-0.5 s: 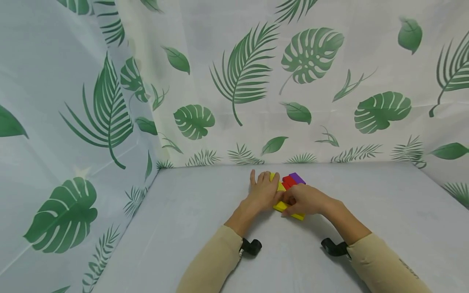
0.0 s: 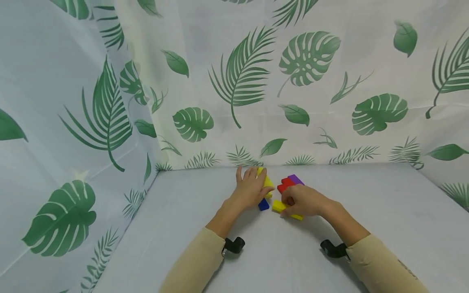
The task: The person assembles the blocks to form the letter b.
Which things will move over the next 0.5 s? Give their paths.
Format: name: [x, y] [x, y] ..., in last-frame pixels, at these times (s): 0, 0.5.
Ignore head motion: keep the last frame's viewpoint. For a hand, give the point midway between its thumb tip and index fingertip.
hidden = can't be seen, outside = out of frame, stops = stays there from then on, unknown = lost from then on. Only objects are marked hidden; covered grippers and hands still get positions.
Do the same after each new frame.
long yellow block: [266, 180] [247, 189]
long yellow block: [287, 210] [283, 200]
left hand: [281, 179] [262, 190]
right hand: [293, 211] [288, 196]

